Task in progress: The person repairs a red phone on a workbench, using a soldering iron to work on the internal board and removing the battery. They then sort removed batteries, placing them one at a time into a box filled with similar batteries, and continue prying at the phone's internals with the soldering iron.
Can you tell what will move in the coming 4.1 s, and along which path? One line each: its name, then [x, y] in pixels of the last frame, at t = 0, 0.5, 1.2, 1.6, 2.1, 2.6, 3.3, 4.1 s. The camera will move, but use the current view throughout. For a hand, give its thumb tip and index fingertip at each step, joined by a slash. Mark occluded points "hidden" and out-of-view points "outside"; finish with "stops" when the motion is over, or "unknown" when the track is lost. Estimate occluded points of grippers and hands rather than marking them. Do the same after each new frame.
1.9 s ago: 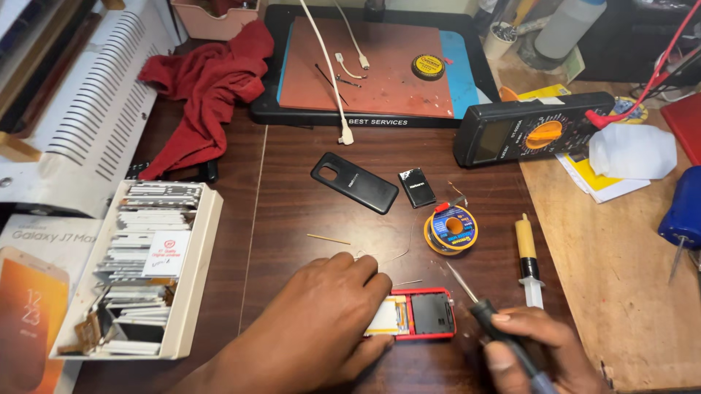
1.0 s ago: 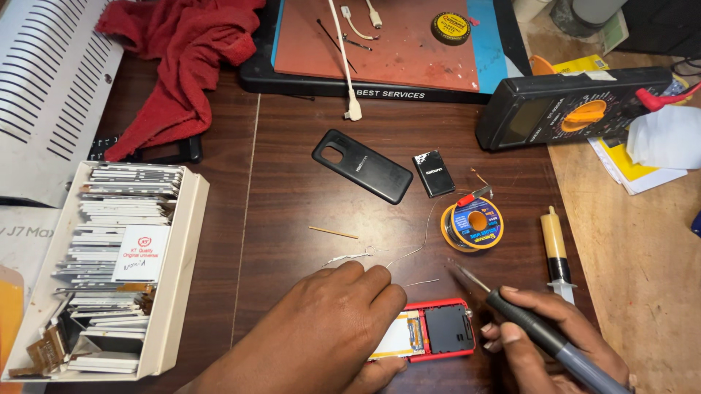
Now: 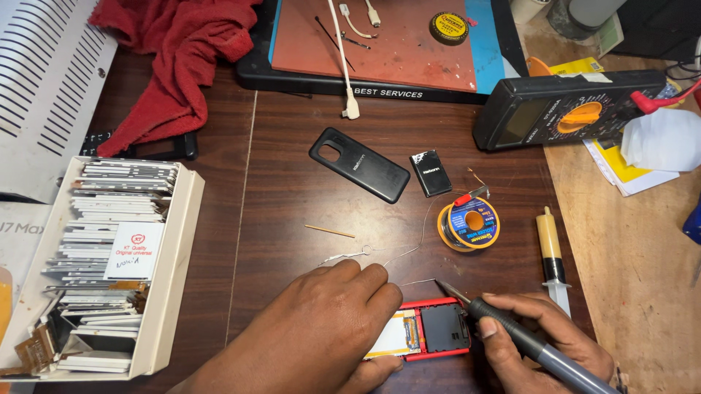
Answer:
soldering iron with grey and black handle: [550, 358] [547, 356] [552, 354] outside outside outside stops
opened red phone: [411, 332] [408, 332] [405, 325] [407, 330] [411, 329] [412, 326] [412, 323] [411, 316]
right hand: [487, 322]/[492, 298] [485, 319]/[490, 296] [491, 317]/[495, 299] [482, 380]/[488, 348] [469, 368]/[473, 344] [463, 365]/[469, 341] [461, 366]/[465, 341] [457, 357]/[465, 334]

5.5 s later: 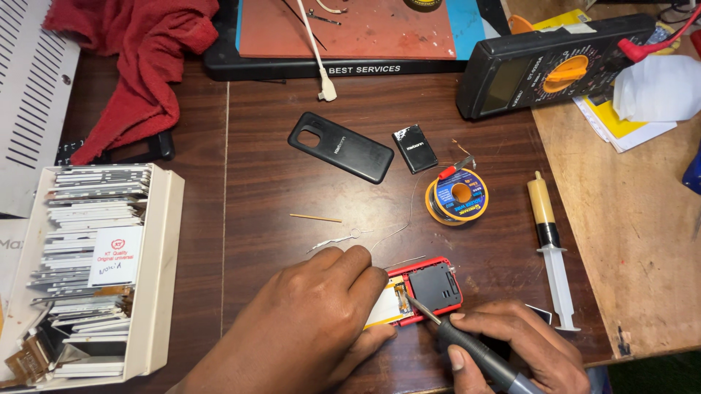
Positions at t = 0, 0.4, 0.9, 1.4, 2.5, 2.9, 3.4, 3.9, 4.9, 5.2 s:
soldering iron with grey and black handle: [517, 382] [518, 388] [519, 387] [554, 374] [562, 360] [563, 361] [564, 364] [571, 367] [647, 373] [665, 383]
opened red phone: [401, 295] [401, 296] [400, 283] [397, 255] [403, 250] [402, 250] [403, 249] [404, 247] [431, 226] [431, 226]
white-backed phone display with yellow edges: [382, 304] [382, 305] [381, 295] [385, 286] [388, 277] [389, 277] [389, 277] [389, 275] [343, 220] [365, 177]
left hand: [387, 339]/[368, 296] [388, 340]/[365, 297] [387, 329]/[368, 286] [397, 335]/[375, 291] [399, 323]/[377, 278] [402, 322]/[376, 278] [401, 323]/[374, 282] [401, 323]/[373, 280] [360, 254]/[318, 223] unknown
right hand: [453, 344]/[457, 318] [457, 347]/[460, 321] [458, 342]/[465, 316] [477, 345]/[479, 316] [479, 328]/[483, 300] [480, 334]/[485, 303] [482, 333]/[486, 304] [485, 334]/[487, 305] [554, 308]/[564, 276] [566, 314]/[576, 282]

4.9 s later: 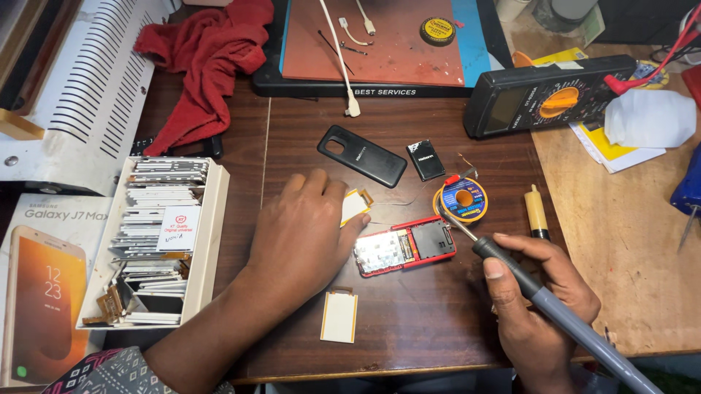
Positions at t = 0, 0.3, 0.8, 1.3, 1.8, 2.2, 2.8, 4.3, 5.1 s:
soldering iron with grey and black handle: [545, 301] [556, 308] [564, 309] [564, 292] [582, 255] [585, 236] [562, 236] [484, 276] [484, 274]
opened red phone: [405, 246] [405, 246] [405, 246] [405, 246] [405, 246] [405, 246] [430, 192] [424, 206] [426, 208]
white-backed phone display with yellow edges: [352, 206] [383, 139] stops
left hand: [362, 222]/[335, 200] [300, 25]/[362, 45] unknown
right hand: [491, 261]/[500, 241] [498, 265]/[507, 245] [507, 264]/[514, 249] [505, 248]/[511, 234] [527, 222]/[534, 204] [532, 203]/[539, 184] [510, 208]/[515, 190] [452, 248]/[460, 232] [450, 246]/[459, 226]

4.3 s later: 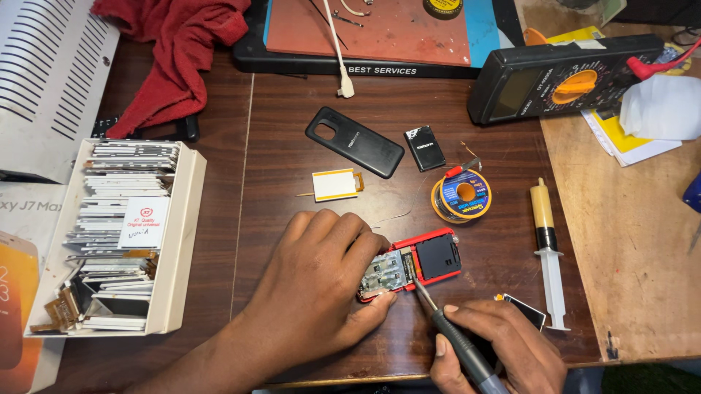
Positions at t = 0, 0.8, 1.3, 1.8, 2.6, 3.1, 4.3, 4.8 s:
soldering iron with grey and black handle: [487, 382] [487, 384] [488, 380] [491, 380] [488, 380] [486, 383] outside outside
left hand: [390, 300]/[379, 253] [394, 304]/[384, 255] [396, 303]/[387, 254] [398, 304]/[390, 255] [399, 304]/[390, 256] [400, 304]/[390, 255] [402, 308]/[393, 256] [406, 306]/[397, 256]
right hand: [443, 329]/[456, 308] [441, 328]/[455, 303] [441, 325]/[457, 300] [442, 324]/[458, 297] [442, 324]/[458, 297] [442, 327]/[459, 301] [448, 336]/[464, 316] [452, 340]/[468, 321]

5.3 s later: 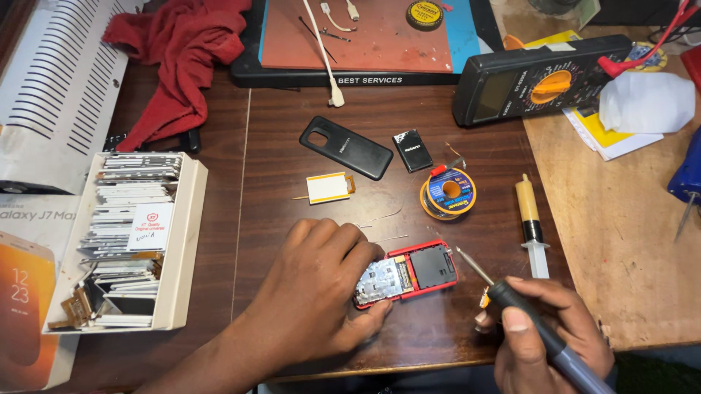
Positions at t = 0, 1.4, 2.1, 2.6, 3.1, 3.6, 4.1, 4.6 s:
soldering iron with grey and black handle: [567, 360] [477, 323] [485, 330] [530, 338] [563, 366] [594, 379] [619, 390] outside
opened red phone: [404, 274] [403, 280] [405, 283] [408, 299] [407, 305] stops
white-backed phone display with yellow edges: hidden hidden hidden hidden [305, 345] [308, 337] [320, 351] outside
left hand: [386, 305]/[371, 259] [381, 320]/[372, 269] [381, 319]/[374, 271] [379, 351]/[362, 284] [253, 310]/[263, 284] [322, 360]/[287, 322] [319, 368]/[305, 322] outside
right hand: [514, 310]/[516, 290] [419, 306]/[468, 253] [438, 296]/[478, 262] [475, 299]/[514, 263] [513, 306]/[566, 285] [563, 314]/[567, 301] [581, 343]/[624, 327] [579, 342]/[621, 322]

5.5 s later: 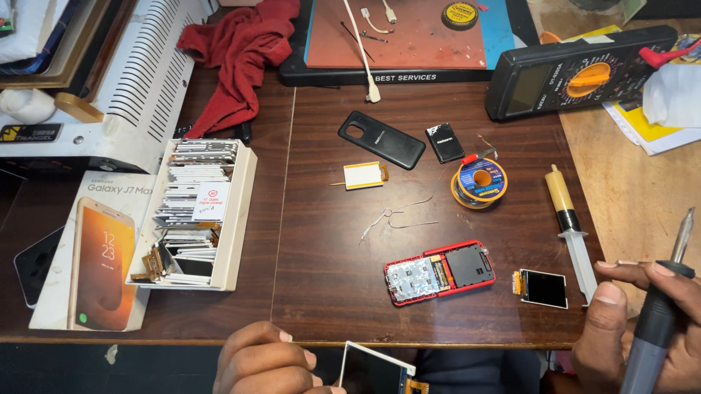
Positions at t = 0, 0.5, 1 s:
white-backed phone display with yellow edges: [376, 372] [358, 340] [395, 335]
left hand: [338, 374]/[322, 390] [373, 357]/[345, 340] [391, 353]/[392, 306]
right hand: [611, 301]/[658, 285] [611, 302]/[658, 284] [609, 285]/[616, 277]

